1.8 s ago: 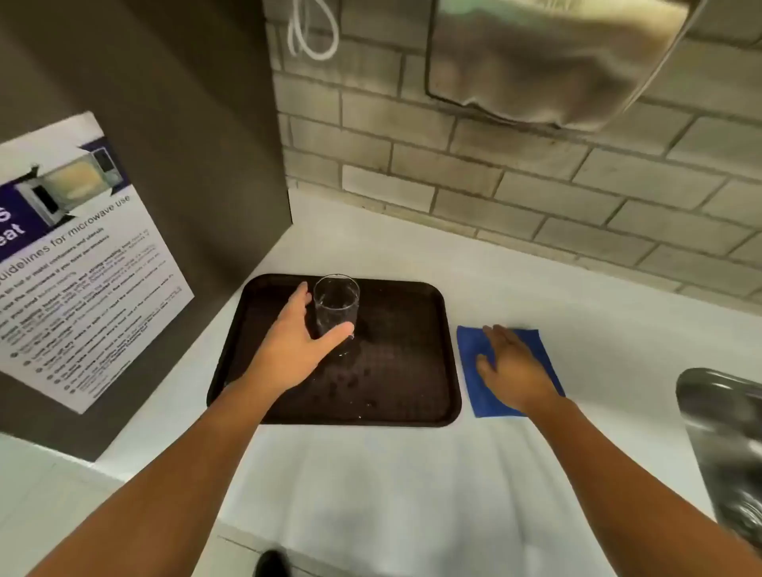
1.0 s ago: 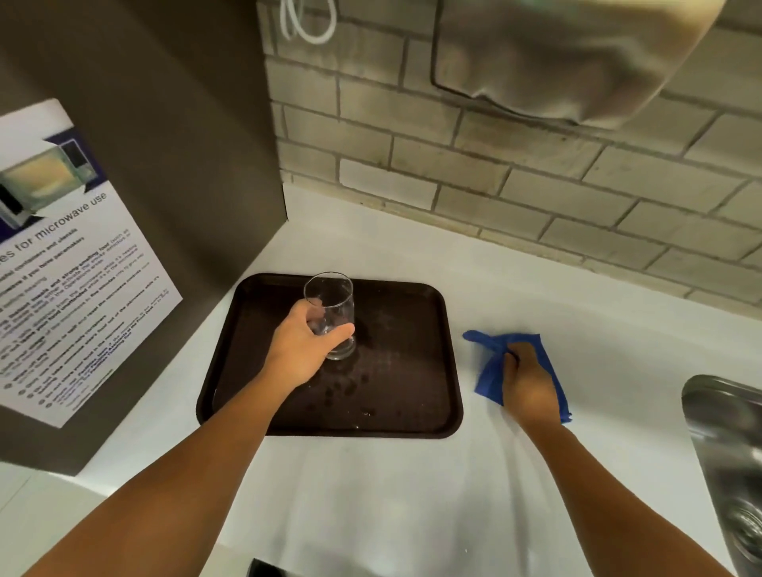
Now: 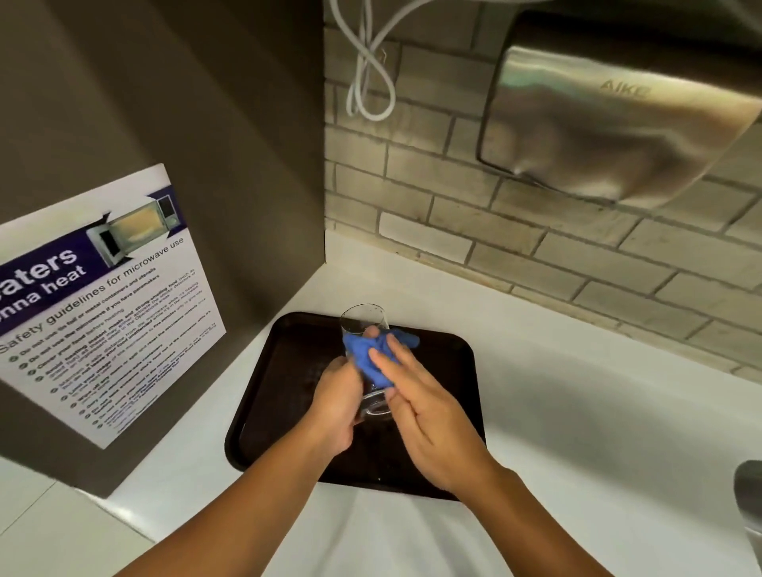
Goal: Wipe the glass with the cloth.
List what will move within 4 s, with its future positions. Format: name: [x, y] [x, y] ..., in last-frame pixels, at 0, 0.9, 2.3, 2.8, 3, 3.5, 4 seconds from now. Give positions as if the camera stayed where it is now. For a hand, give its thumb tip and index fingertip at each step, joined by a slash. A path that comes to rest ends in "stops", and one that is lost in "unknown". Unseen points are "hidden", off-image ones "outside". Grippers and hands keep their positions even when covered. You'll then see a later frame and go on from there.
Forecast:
clear drinking glass: [369, 357] [355, 351] [353, 340] [367, 325] [375, 324] [371, 348] [362, 351]
blue cloth: [375, 356] [372, 364] [386, 392] [385, 410] [392, 403] [390, 369] [382, 380]
left hand: [368, 341]/[383, 349] [387, 318]/[399, 348] [369, 322]/[359, 356] [394, 337]/[361, 325] [405, 339]/[368, 328] [371, 328]/[390, 335] [346, 325]/[380, 339]
right hand: [390, 388]/[374, 347] [392, 396]/[369, 365] [399, 372]/[390, 342] [411, 377]/[389, 361] [413, 367]/[387, 358] [399, 369]/[398, 326] [393, 402]/[378, 340]

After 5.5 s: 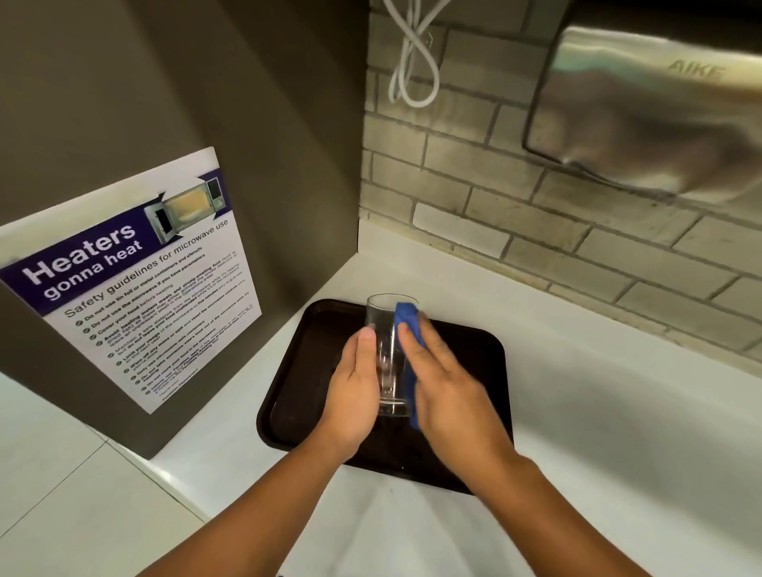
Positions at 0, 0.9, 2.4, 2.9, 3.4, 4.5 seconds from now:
clear drinking glass: [392, 355] [396, 345] [407, 332] [426, 331] [424, 331] [428, 361]
blue cloth: [410, 357] [416, 372] [427, 369] [441, 374] [441, 372] [450, 359]
left hand: [363, 329]/[384, 326] [410, 329]/[407, 323] [435, 324]/[406, 317] [438, 317]/[421, 319] [421, 309]/[423, 320] [413, 336]/[429, 336]
right hand: [417, 385]/[402, 324] [431, 350]/[430, 315] [447, 351]/[442, 311] [461, 359]/[450, 318] [467, 353]/[468, 313] [460, 354]/[449, 324]

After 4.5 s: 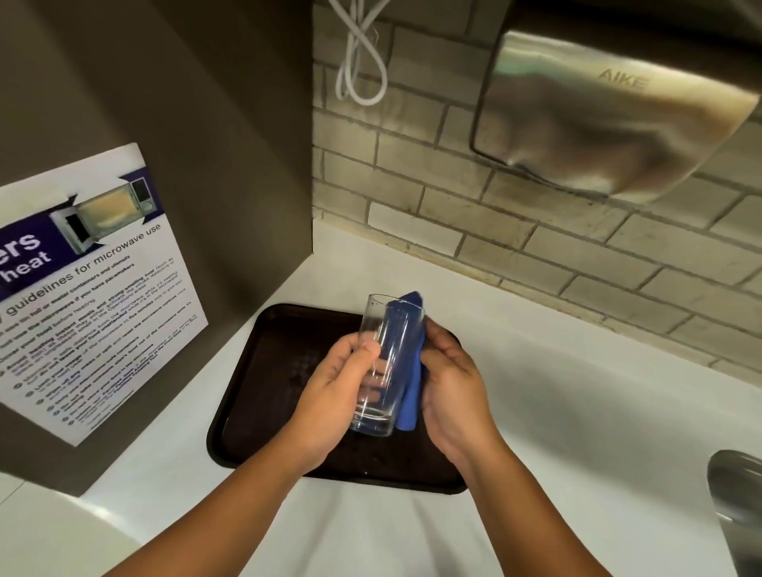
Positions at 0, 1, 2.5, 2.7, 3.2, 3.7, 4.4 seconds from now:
clear drinking glass: [386, 365] [375, 343] [383, 332] [377, 332] [376, 343] [374, 334] [367, 344]
blue cloth: [408, 360] [395, 372] [401, 382] [394, 378] [387, 403] [389, 396] [386, 362]
left hand: [370, 340]/[387, 339] [380, 323]/[391, 329] [389, 317]/[386, 325] [403, 315]/[386, 315] [398, 331]/[385, 331] [364, 314]/[392, 329] [389, 337]/[385, 340]
right hand: [418, 355]/[406, 326] [401, 335]/[405, 302] [416, 348]/[404, 322] [413, 347]/[411, 312] [405, 363]/[394, 336] [407, 361]/[403, 328] [397, 359]/[392, 314]

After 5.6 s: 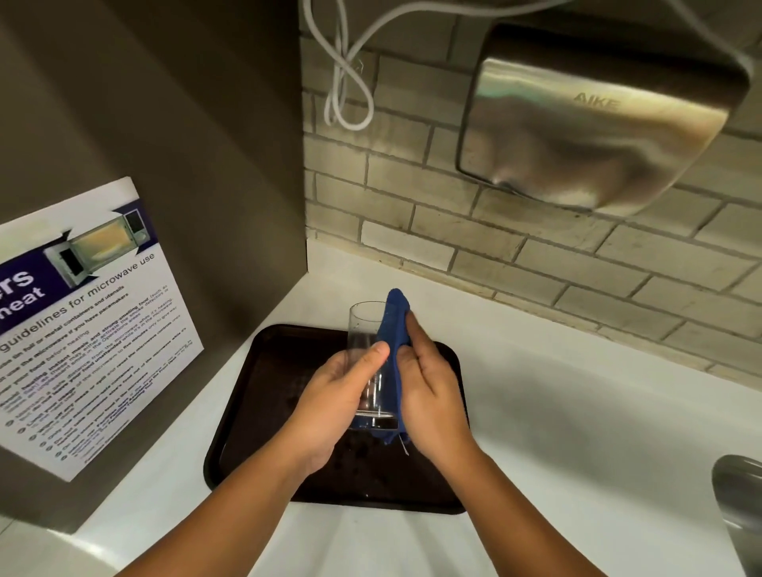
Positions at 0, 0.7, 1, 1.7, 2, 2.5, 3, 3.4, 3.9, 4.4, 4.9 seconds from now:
clear drinking glass: [373, 365] [376, 370] [376, 362] [382, 361] [384, 358] [385, 353] [406, 338] [375, 353] [374, 389] stops
blue cloth: [394, 363] [395, 380] [395, 379] [403, 383] [400, 393] [406, 381] [390, 440] [403, 399] [402, 386] [393, 358] [386, 351]
left hand: [384, 348]/[386, 355] [384, 347]/[389, 354] [386, 341]/[372, 347] [403, 345]/[374, 349] [390, 339]/[382, 348] [400, 346]/[394, 346] [420, 380]/[392, 327] [379, 347]/[370, 335] [374, 372]/[398, 370] [401, 407]/[388, 374] [396, 396]/[376, 361]
right hand: [402, 349]/[404, 312] [402, 341]/[391, 330] [401, 338]/[371, 347] [410, 350]/[400, 332] [409, 353]/[403, 335] [418, 350]/[404, 333] [408, 369]/[371, 368] [414, 369]/[408, 338] [409, 377]/[397, 335] [409, 405]/[374, 366] [403, 410]/[372, 364]

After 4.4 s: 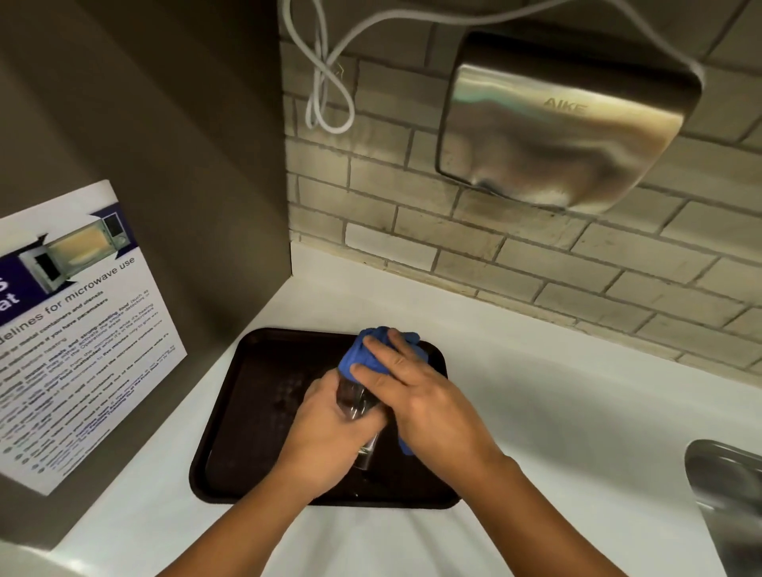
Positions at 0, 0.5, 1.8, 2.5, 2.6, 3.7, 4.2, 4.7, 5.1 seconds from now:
clear drinking glass: [361, 394] [359, 391] [355, 371] [346, 366] [348, 365] [372, 382] [376, 384] [361, 348] [312, 357]
blue cloth: [379, 357] [372, 350] [381, 420] [356, 362] [353, 358] [386, 402] [390, 403] [365, 442] [388, 434]
left hand: [388, 404]/[374, 373] [383, 394]/[362, 361] [354, 355]/[377, 363] [342, 357]/[368, 359] [343, 359]/[370, 356] [370, 361]/[376, 372] [382, 360]/[376, 376] [387, 352]/[367, 346] [334, 377]/[307, 354]
right hand: [396, 403]/[360, 365] [390, 408]/[359, 363] [385, 363]/[382, 349] [362, 387]/[346, 365] [357, 386]/[341, 363] [398, 360]/[394, 336] [400, 366]/[396, 344] [382, 379]/[369, 379] [391, 415]/[388, 384]

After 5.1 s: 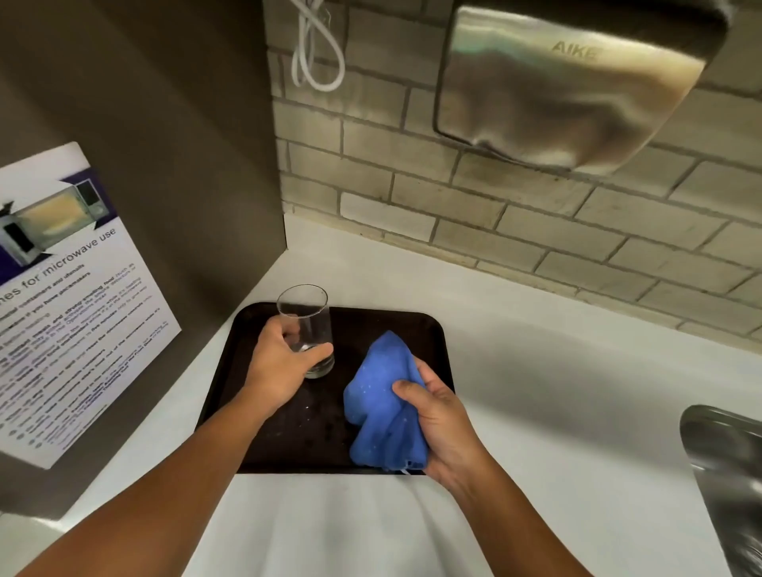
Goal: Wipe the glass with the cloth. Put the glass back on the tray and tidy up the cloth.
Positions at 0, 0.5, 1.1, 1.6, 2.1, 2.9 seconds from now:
blue cloth: [386, 404] [386, 403] [394, 382] [406, 384] [431, 407] [530, 441]
left hand: [331, 350]/[304, 327] [339, 363]/[311, 334] [311, 338]/[383, 359] [377, 345]/[382, 333] [395, 369]/[399, 362] [494, 410]/[478, 396]
right hand: [389, 387]/[385, 356] [392, 389]/[388, 351] [424, 391]/[403, 305] [462, 383]/[445, 323] [494, 376]/[487, 375] [572, 424]/[570, 416]

